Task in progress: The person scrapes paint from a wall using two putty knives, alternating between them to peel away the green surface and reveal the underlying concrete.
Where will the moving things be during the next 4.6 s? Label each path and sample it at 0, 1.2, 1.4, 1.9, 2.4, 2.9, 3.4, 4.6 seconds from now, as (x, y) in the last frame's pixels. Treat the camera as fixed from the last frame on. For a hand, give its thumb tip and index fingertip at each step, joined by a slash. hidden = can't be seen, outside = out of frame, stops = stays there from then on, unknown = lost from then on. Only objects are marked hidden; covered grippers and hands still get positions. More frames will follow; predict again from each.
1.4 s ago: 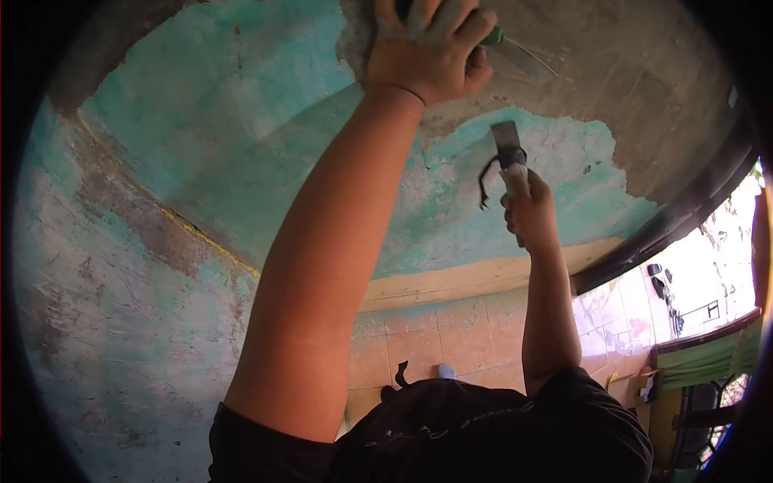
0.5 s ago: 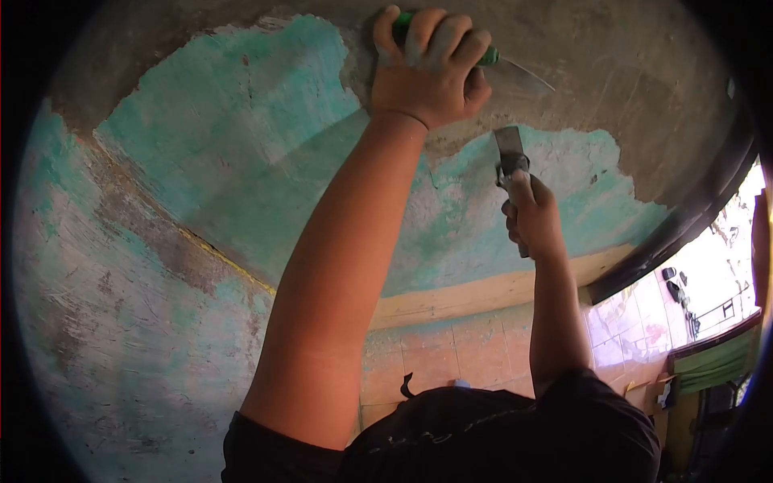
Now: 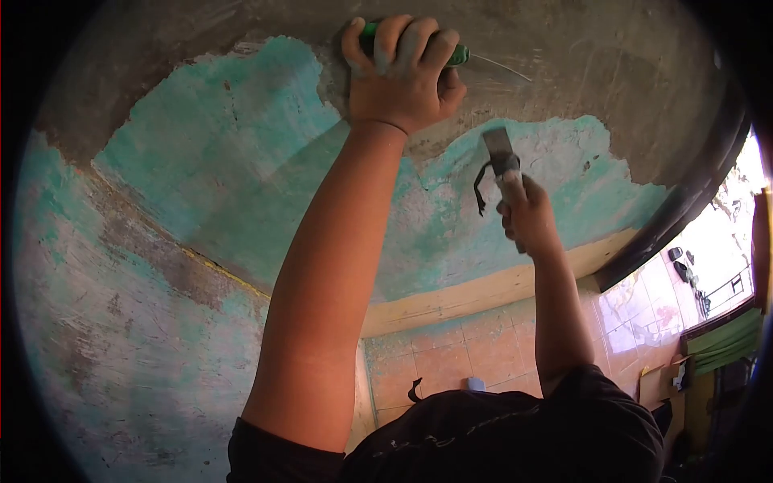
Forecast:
putty knife with black strap: (508, 178) (485, 154) (500, 224) (575, 248) (612, 271) (597, 238) (609, 189) (614, 182)
green-handled putty knife: (457, 54) (456, 55) (454, 55) (460, 54) (490, 77) (515, 296) (562, 235) (576, 225)
left hand: (449, 69)/(453, 46) (451, 68)/(451, 44) (451, 67)/(451, 44) (467, 67)/(463, 43) (504, 88)/(486, 49) (526, 294)/(517, 300) (574, 234)/(567, 238) (586, 221)/(581, 228)
right hand: (510, 176)/(501, 190) (488, 156)/(481, 176) (502, 221)/(492, 233) (585, 244)/(569, 251) (615, 267)/(605, 262) (602, 227)/(588, 238) (613, 182)/(603, 195) (617, 179)/(611, 193)

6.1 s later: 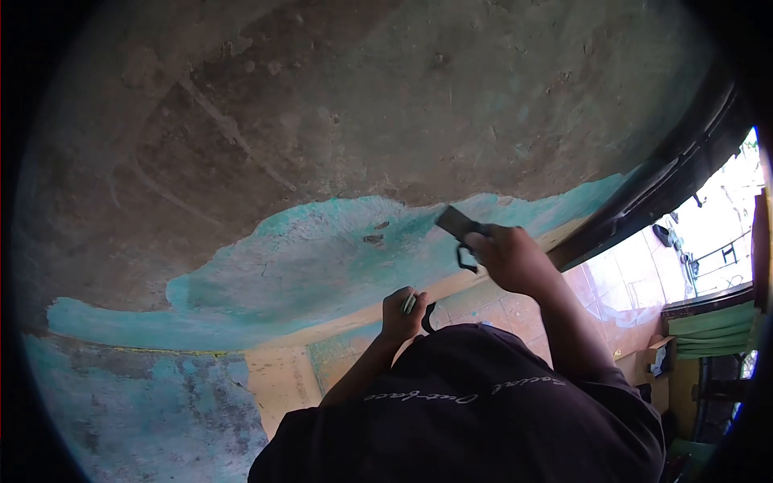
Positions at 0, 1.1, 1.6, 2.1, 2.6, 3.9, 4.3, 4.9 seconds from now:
putty knife with black strap: (475, 237) (440, 260) (446, 277) (436, 254) (462, 266) (455, 250) (448, 257) (448, 249)
green-handled putty knife: (409, 303) (387, 321) (376, 307) (372, 290) (363, 277) (370, 276) (371, 274) (377, 277)
left hand: (424, 295)/(417, 305) (403, 313)/(397, 321) (375, 313)/(388, 316) (368, 294)/(384, 306) (361, 283)/(376, 294) (370, 278)/(383, 293) (371, 276)/(384, 291) (379, 279)/(390, 296)
right hand: (470, 239)/(479, 251) (444, 243)/(426, 263) (450, 258)/(434, 278) (444, 237)/(425, 259) (465, 252)/(447, 271) (459, 236)/(444, 257) (449, 245)/(438, 266) (453, 234)/(440, 262)

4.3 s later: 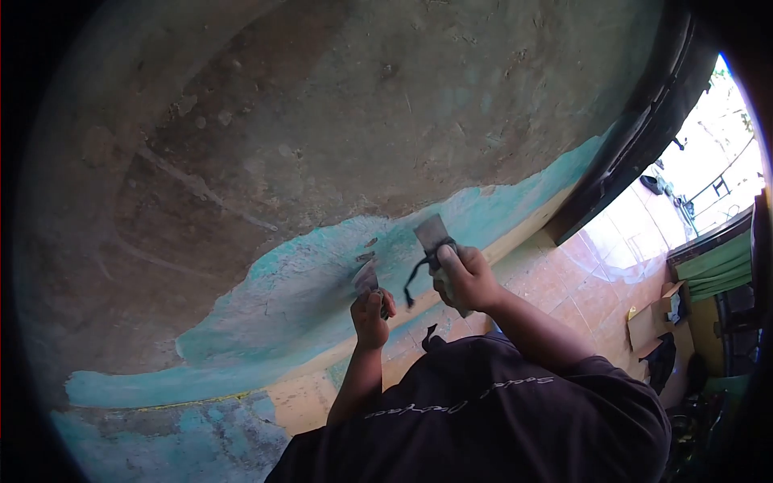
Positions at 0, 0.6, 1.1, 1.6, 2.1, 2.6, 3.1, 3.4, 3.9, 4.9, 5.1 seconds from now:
putty knife with black strap: (442, 258) (441, 251) (433, 275) (429, 258) (415, 271) (420, 273) (422, 263) (451, 267) (413, 252) (467, 233) (478, 252)
green-handled putty knife: (371, 290) (378, 292) (384, 295) (383, 300) (384, 303) (369, 311) (381, 311) (380, 313) (379, 321) (408, 300) (406, 299)
left hand: (372, 292)/(387, 304) (380, 294)/(394, 308) (385, 296)/(399, 311) (386, 303)/(401, 316) (388, 306)/(402, 320) (372, 314)/(389, 328) (385, 314)/(399, 329) (382, 316)/(398, 331) (384, 326)/(397, 334) (413, 305)/(422, 319) (412, 302)/(421, 316)
right hand: (441, 246)/(435, 270) (443, 236)/(435, 265) (429, 262)/(425, 285) (428, 248)/(421, 275) (414, 259)/(410, 285) (419, 258)/(416, 287) (421, 246)/(415, 275) (445, 263)/(452, 286) (408, 249)/(420, 272) (465, 220)/(455, 244) (475, 238)/(466, 258)

